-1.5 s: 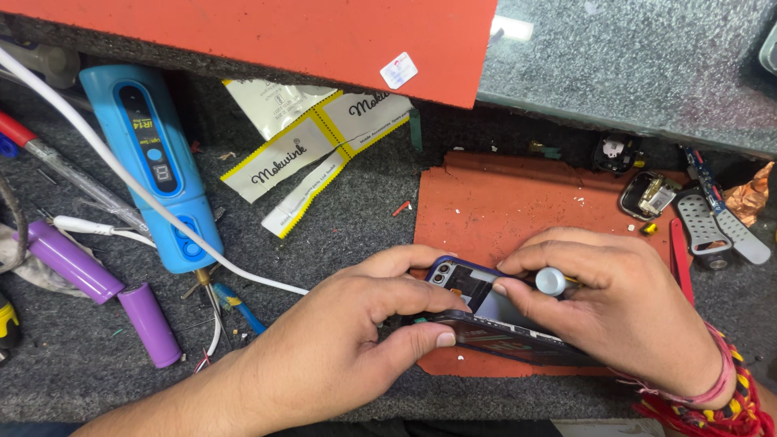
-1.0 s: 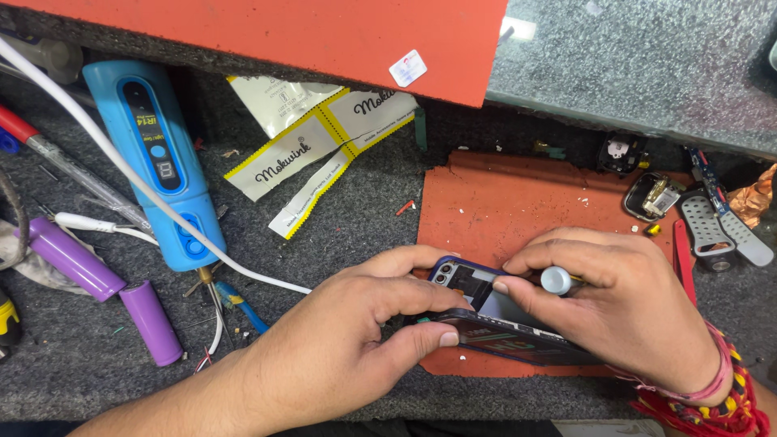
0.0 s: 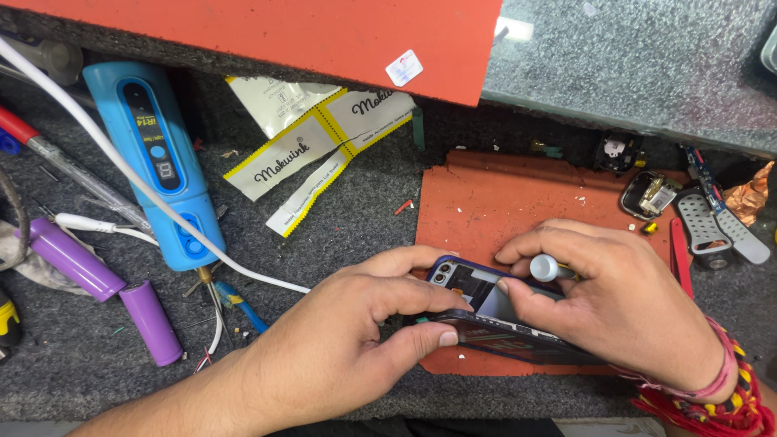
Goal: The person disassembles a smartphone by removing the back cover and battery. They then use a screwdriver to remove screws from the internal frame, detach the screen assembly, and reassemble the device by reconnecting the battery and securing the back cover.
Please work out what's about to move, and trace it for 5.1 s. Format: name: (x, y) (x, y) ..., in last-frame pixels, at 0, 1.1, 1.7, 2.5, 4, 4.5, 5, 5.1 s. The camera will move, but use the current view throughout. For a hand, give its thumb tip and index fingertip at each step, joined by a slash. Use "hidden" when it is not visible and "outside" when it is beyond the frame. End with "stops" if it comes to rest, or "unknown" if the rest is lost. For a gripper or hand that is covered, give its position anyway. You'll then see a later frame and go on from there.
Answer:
blue smartphone with HD-printed screen: (504, 318) (503, 319) (500, 322) (489, 323) (499, 310) (484, 332) stops
silver precision screwdriver: (545, 268) (532, 274) (573, 295) (560, 303) (574, 283) (561, 335) (559, 317) (556, 313)
left hand: (447, 343)/(465, 311) (449, 347)/(470, 317) (440, 337)/(467, 307) (433, 321)/(459, 261) (437, 318)/(456, 312) (453, 347)/(476, 328) (461, 342)/(478, 323) (453, 338)/(467, 325)
right hand: (506, 291)/(505, 258) (511, 288)/(510, 265) (525, 306)/(528, 281) (524, 324)/(502, 282) (527, 298)/(520, 273) (512, 350)/(509, 309) (507, 336)/(501, 295) (518, 333)/(506, 295)

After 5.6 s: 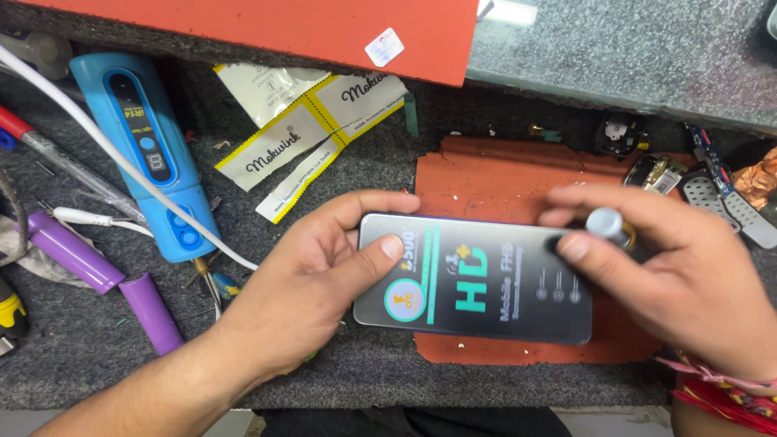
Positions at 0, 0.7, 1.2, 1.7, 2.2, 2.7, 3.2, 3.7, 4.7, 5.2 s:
blue smartphone with HD-printed screen: (474, 278) (477, 258) (463, 359) (477, 273) (466, 282) (478, 305) (488, 330) (470, 293) (477, 282) (485, 281)
silver precision screwdriver: (608, 227) (537, 335) stops
left hand: (398, 246)/(420, 211) (410, 253)/(428, 206) (443, 281)/(485, 354) (472, 362)/(464, 208) (455, 371)/(451, 223) (461, 399)/(485, 261) (464, 423)/(496, 291) (478, 358)/(490, 278) (450, 357)/(471, 228) (426, 343)/(462, 230)
right hand: (572, 244)/(556, 201) (582, 248)/(573, 185) (545, 327)/(508, 253) (547, 253)/(527, 189) (531, 307)/(621, 319) (528, 308)/(638, 319) (553, 359)/(660, 391) (547, 308)/(586, 329) (524, 327)/(516, 231) (525, 332)/(534, 236)

